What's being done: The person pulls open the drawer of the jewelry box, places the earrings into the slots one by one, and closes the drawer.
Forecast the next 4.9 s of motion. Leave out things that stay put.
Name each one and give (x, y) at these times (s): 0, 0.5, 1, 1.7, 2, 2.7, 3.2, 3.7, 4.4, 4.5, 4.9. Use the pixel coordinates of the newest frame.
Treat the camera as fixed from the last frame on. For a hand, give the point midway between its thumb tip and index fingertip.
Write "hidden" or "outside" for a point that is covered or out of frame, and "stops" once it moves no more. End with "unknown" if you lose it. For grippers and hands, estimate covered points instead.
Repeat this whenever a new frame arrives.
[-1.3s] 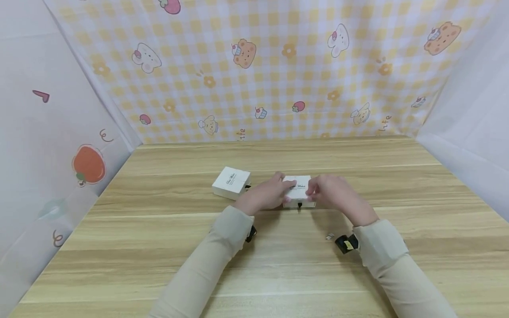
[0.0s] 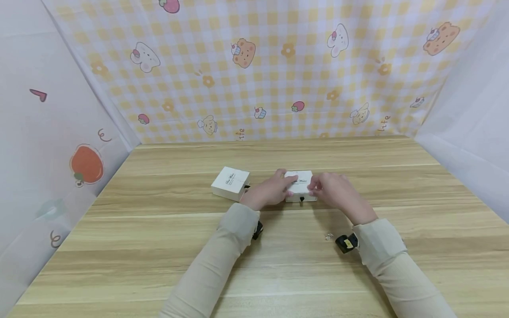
white jewelry box: (230, 183) (230, 183) (230, 183) (230, 183) (232, 183) (230, 183) (231, 183) (232, 185) (234, 192) (235, 193) (238, 199)
left hand: (295, 185) (293, 185) (277, 174) (231, 171) (224, 173) (224, 178) (224, 179) (224, 182) (227, 191) (228, 193) (230, 201)
right hand: (308, 193) (308, 194) (308, 193) (275, 183) (251, 188) (238, 185) (237, 189) (238, 191) (242, 200) (243, 202) (246, 208)

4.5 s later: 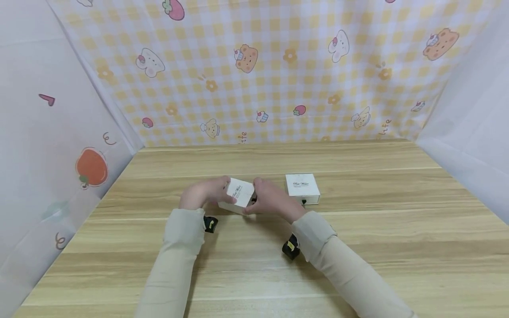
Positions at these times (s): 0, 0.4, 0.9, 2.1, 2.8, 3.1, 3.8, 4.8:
white jewelry box: (238, 195) (241, 202) (249, 214) (260, 221) (268, 228) (271, 230) (273, 231) (275, 231)
left hand: (230, 195) (232, 203) (240, 214) (251, 225) (254, 239) (256, 241) (270, 230) (282, 232)
right hand: (245, 204) (249, 210) (263, 218) (264, 227) (275, 227) (278, 229) (280, 228) (287, 231)

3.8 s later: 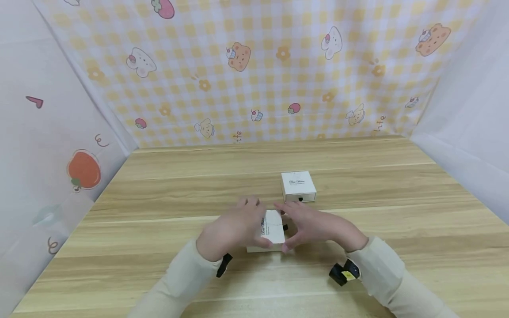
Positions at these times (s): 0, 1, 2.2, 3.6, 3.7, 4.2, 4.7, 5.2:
white jewelry box: (267, 231) (269, 231) (270, 231) (276, 231) (277, 231) (279, 230) stops
left hand: (265, 229) (277, 232) stops
right hand: (275, 227) (282, 230) (286, 231) (302, 229) (304, 229) (312, 227) (317, 228) (321, 229)

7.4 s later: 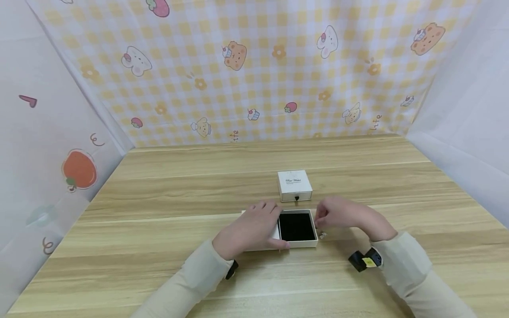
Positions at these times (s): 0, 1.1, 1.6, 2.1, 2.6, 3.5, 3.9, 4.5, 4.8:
small earring: (323, 234) hidden hidden hidden hidden (319, 220) (309, 218) (304, 216) (302, 215)
left hand: (284, 228) (283, 229) (283, 229) (283, 229) (283, 229) (292, 223) stops
right hand: (315, 227) (322, 237) (321, 233) (322, 234) (325, 230) (320, 224) (311, 221) (300, 222) (298, 222)

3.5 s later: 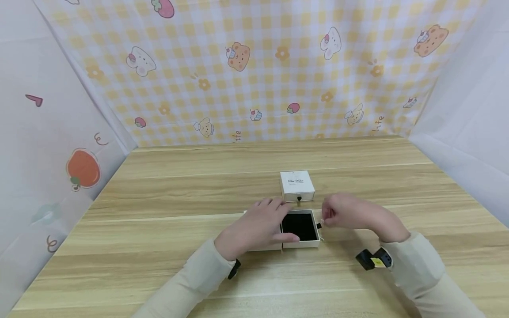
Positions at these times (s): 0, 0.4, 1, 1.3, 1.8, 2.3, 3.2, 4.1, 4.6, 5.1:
small earring: (321, 221) (312, 218) (307, 216) (305, 215) (301, 213) (299, 210) (297, 208) stops
left hand: (295, 223) (298, 221) (296, 221) (294, 221) (294, 215) (293, 209) (292, 211) (289, 209) stops
right hand: (323, 224) (314, 221) (303, 223) (301, 222) (301, 217) (299, 211) (299, 211) stops

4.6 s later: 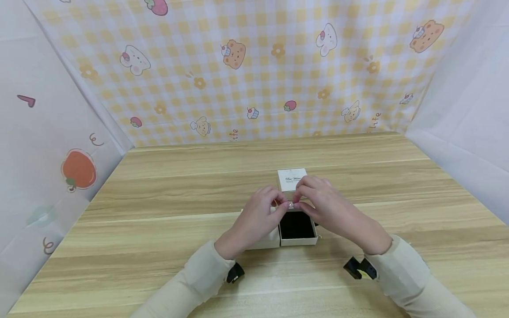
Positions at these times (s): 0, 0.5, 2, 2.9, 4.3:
small earring: (291, 205) (291, 203) (289, 217) stops
left hand: (284, 206) (284, 207) (285, 225) stops
right hand: (294, 206) (295, 205) (292, 219) (291, 220) (309, 218)

